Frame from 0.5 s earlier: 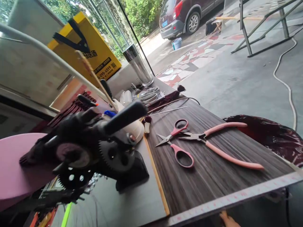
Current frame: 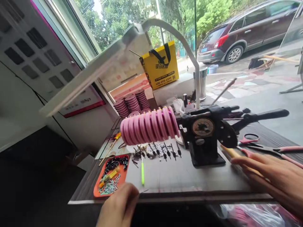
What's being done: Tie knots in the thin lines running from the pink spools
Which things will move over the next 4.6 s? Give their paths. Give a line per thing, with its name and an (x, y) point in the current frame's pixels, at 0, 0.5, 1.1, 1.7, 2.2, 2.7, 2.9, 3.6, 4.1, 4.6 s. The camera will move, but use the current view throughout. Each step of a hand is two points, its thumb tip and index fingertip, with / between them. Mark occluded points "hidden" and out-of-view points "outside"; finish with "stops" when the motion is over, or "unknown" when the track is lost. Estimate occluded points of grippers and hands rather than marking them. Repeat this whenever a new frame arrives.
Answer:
wooden stick: (232, 154) (234, 169) stops
thin metal needle: hidden (138, 175) (137, 182) (136, 190) stops
thin purple line: hidden hidden hidden hidden hidden (163, 210) outside outside outside outside
left hand: (136, 193)/(137, 203) (131, 178)/(135, 180) (144, 188)/(149, 187) (137, 170)/(139, 172) (128, 220)/(132, 204) outside outside outside outside outside
right hand: (241, 173)/(231, 166) (227, 194)/(214, 185) (172, 172)/(166, 173) (177, 169)/(169, 172) (170, 169)/(167, 175) outside outside outside outside outside

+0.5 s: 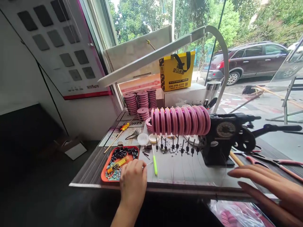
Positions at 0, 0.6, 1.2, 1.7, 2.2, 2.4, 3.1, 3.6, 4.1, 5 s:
thin metal needle: (149, 164) (149, 170) (150, 177) stops
thin purple line: hidden hidden hidden hidden (177, 197) outside outside outside outside outside
left hand: (142, 166)/(146, 169) (158, 175)/(164, 175) (147, 159)/(151, 161) (149, 200)/(149, 188) (144, 218)/(145, 216) (137, 225)/(137, 225) outside outside outside outside
right hand: (243, 185)/(230, 177) (186, 165)/(179, 165) (189, 163)/(181, 164) (184, 162)/(179, 167) (171, 224)/outside outside outside outside outside outside

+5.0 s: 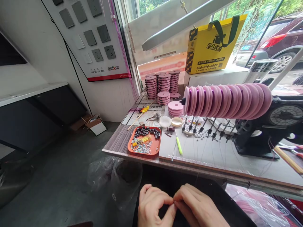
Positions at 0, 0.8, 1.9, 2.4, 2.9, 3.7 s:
thin purple line: (174, 201) (176, 199) (182, 191) (183, 190) (180, 190) (176, 190)
left hand: (173, 202)/(175, 209) (171, 197)/(178, 184) (184, 198)/(181, 191) (185, 192)/(182, 192) (177, 190)/(175, 192) (175, 188)/(173, 191)

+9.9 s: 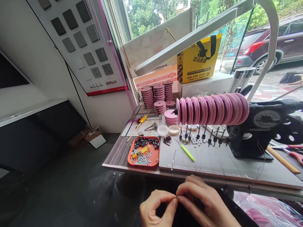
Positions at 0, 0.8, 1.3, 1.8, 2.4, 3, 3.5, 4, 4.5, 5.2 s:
left hand: (176, 199)/(176, 201) (174, 198)/(176, 201) (172, 199)/(175, 205) (174, 196)/(175, 206) (174, 203)/(172, 204) (174, 199)/(171, 210) (175, 208)/(172, 204) (178, 206)/(173, 195) (171, 195)/(172, 202) (173, 193)/(174, 205)
right hand: (180, 193)/(180, 201) (183, 191)/(184, 205) (184, 194)/(182, 200) (183, 193)/(183, 208) (183, 193)/(185, 205) (181, 199)/(174, 196) (181, 197)/(182, 206) (182, 198)/(183, 206) (180, 198)/(183, 207) (180, 196)/(180, 205)

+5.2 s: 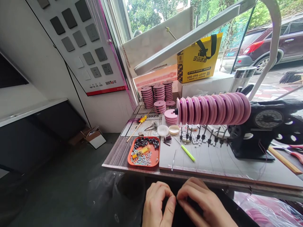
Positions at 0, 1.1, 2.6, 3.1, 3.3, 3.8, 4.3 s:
thin purple line: (176, 198) (176, 200) (177, 195) (178, 194) (178, 193) (175, 193) (174, 192)
left hand: (173, 194)/(174, 206) (171, 192)/(173, 206) (177, 195)/(175, 196) (178, 193)/(176, 194) (179, 195)/(177, 193) (176, 191)/(173, 194) (175, 191)/(175, 196)
right hand: (181, 197)/(181, 206) (179, 197)/(180, 206) (175, 195)/(176, 204) (175, 195)/(175, 204) (175, 192)/(176, 203) (174, 195)/(178, 203) (175, 196)/(176, 205)

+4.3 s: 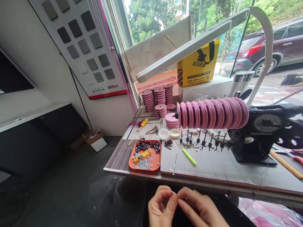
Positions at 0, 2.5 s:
yellow lighter: (143, 156) (172, 177)
right hand: (177, 200)/(179, 210) (165, 172)/(179, 183)

